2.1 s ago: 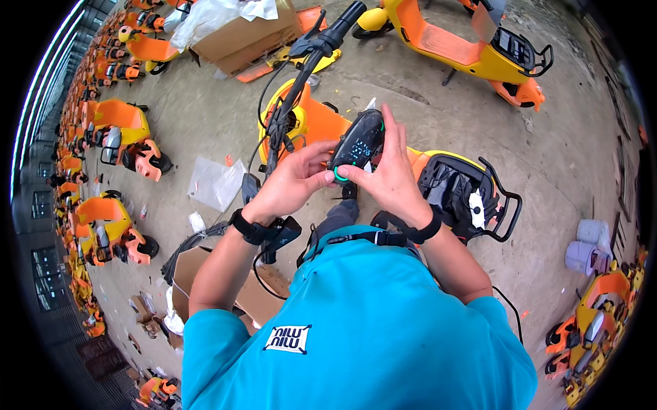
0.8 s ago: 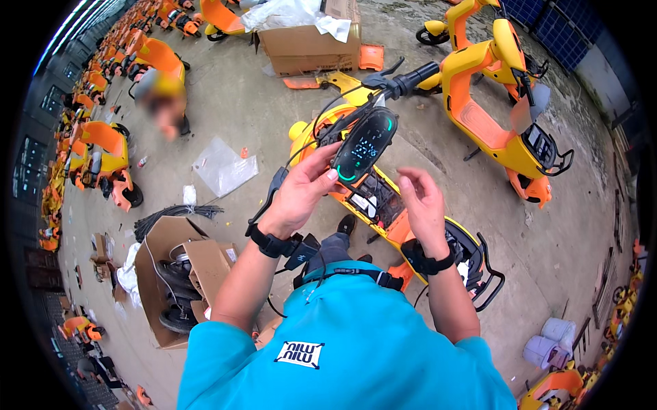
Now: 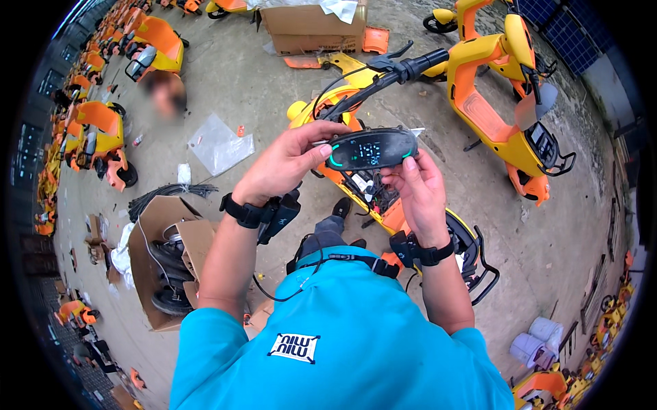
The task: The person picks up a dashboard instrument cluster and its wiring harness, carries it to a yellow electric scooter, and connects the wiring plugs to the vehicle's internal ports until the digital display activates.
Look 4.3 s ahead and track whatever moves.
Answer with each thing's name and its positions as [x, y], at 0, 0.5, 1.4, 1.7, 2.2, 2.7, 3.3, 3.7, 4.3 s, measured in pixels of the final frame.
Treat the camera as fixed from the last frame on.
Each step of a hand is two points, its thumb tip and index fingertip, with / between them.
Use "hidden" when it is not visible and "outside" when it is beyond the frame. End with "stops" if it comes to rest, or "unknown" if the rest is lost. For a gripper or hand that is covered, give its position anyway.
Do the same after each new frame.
black oval dashboard display with white back: [370, 149] [382, 144] [395, 140] [398, 140] [400, 142] [407, 135] [395, 87] [345, 51] [337, 75]
left hand: [334, 148]/[348, 130] [334, 142]/[347, 138] [350, 145]/[360, 137] [354, 145]/[365, 137] [358, 150]/[367, 139] [362, 147]/[367, 134] [304, 95]/[319, 91] [344, 201]/[347, 197] [344, 183]/[348, 176]
right hand: [409, 158]/[397, 149] [421, 153]/[410, 143] [370, 159]/[413, 131] [407, 143]/[419, 132] [396, 138]/[420, 133] [378, 149]/[449, 123] [434, 107]/[433, 101] [372, 95]/[382, 82] [359, 123]/[373, 112]

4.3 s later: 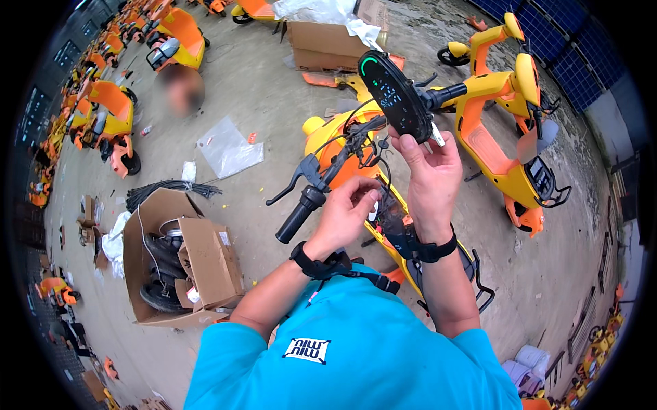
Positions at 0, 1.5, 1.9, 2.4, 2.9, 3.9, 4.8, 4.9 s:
black oval dashboard display with white back: [394, 96] [391, 134] [394, 136] [397, 140] [393, 139] [410, 160] [418, 178] [419, 179]
left hand: [375, 192]/[378, 187] [387, 155]/[397, 141] [390, 158]/[400, 143] [391, 162]/[400, 144] [387, 160]/[399, 148] [380, 164]/[387, 162] [394, 187]/[401, 167] [396, 188]/[401, 168]
right hand: [408, 138]/[418, 131] [423, 166]/[422, 158] [427, 167]/[431, 156] [406, 160]/[438, 144] [437, 154]/[433, 145] [448, 181]/[453, 167] [452, 200]/[470, 180] [452, 201]/[471, 181]

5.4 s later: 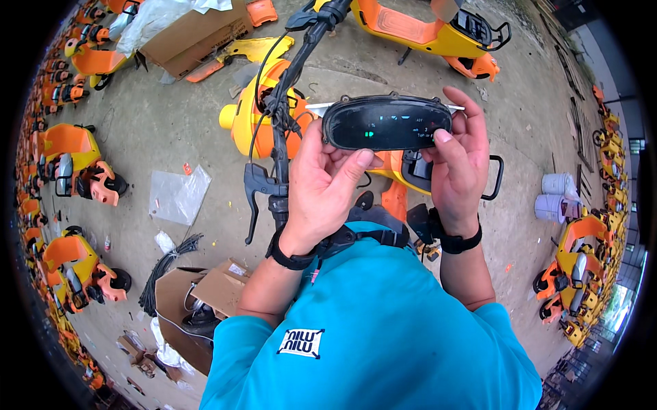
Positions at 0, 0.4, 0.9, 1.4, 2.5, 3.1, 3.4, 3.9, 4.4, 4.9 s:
right hand: [441, 132]/[446, 89] [437, 138]/[448, 89] [435, 140]/[447, 87] [432, 139]/[445, 86] [432, 140]/[445, 85] [431, 142]/[444, 84] stops

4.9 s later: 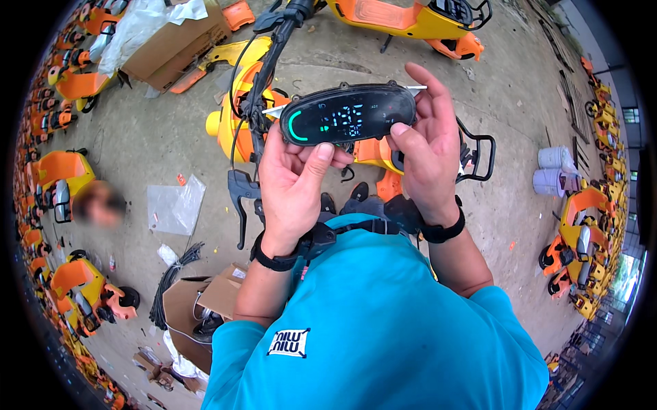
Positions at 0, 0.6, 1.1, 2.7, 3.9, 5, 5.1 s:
black oval dashboard display with white back: [348, 114] [343, 115] [300, 98] [309, 106] [312, 111] [354, 129] [353, 129]
black scooter cable with plug: hidden hidden [318, 153] [331, 158] [328, 145] hidden hidden
left hand: [330, 143]/[318, 117] [308, 134]/[316, 113] [257, 124]/[283, 110] [276, 128]/[294, 117] [288, 128]/[298, 120] [340, 155]/[336, 130] [340, 154]/[336, 129]
right hand: [399, 128]/[411, 66] [392, 122]/[406, 66] [338, 165]/[333, 138] [355, 155]/[354, 142] [348, 146]/[343, 142] [355, 149]/[352, 130] [356, 149]/[352, 132]

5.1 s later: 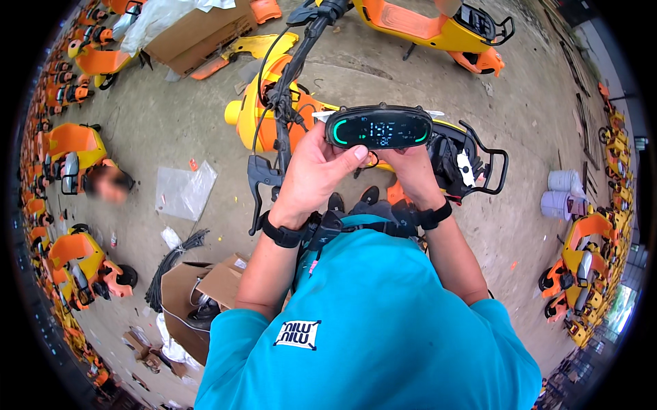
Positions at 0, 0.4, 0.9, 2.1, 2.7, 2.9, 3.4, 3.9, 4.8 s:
black oval dashboard display with white back: [378, 128] [378, 129] [384, 135] [383, 133] [383, 133] [388, 125] [388, 133] [389, 136] [387, 165]
left hand: [365, 149]/[363, 125] [365, 149]/[364, 127] [369, 154]/[367, 131] [367, 152]/[368, 133] [367, 147]/[370, 133] [359, 141]/[361, 124] [358, 163]/[360, 158] [335, 155]/[329, 155] [347, 144]/[356, 147]
right hand: [377, 149]/[374, 132] [387, 149]/[382, 136] [391, 143]/[386, 133] [391, 141]/[385, 131] [428, 130]/[417, 114] [424, 130]/[419, 115] [409, 133]/[407, 129] [409, 128]/[404, 123] [386, 138]/[379, 141]

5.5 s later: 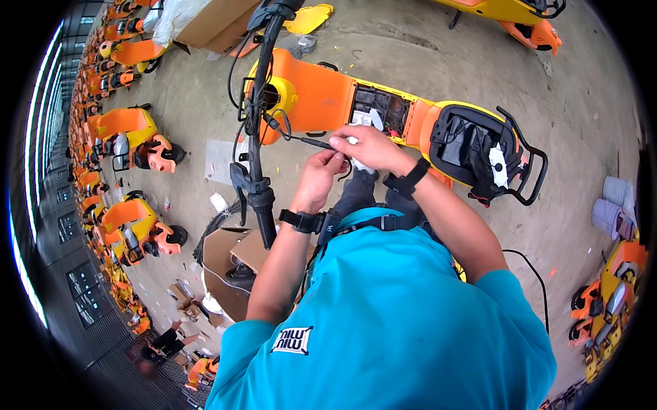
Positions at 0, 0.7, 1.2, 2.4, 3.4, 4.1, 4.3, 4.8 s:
black oval dashboard display with white back: [362, 123] hidden hidden [359, 107] [348, 113] [346, 105] [337, 113] [335, 145]
black scooter cable with plug: [316, 143] [290, 150] [310, 147] [311, 139] [296, 137] [295, 133] [295, 138] [296, 140]
left hand: [340, 153]/[349, 156] [285, 145]/[305, 133] [296, 144]/[313, 135] [306, 150]/[304, 145] [287, 149]/[280, 142] [291, 150]/[285, 141] [289, 154]/[283, 145] [295, 151]/[298, 145]
right hand: [338, 142]/[337, 138] [306, 156]/[311, 172] [322, 152]/[325, 168] [318, 147]/[331, 150] [299, 151]/[321, 158] [299, 145]/[318, 154] [299, 147]/[310, 151] [350, 140]/[354, 132]

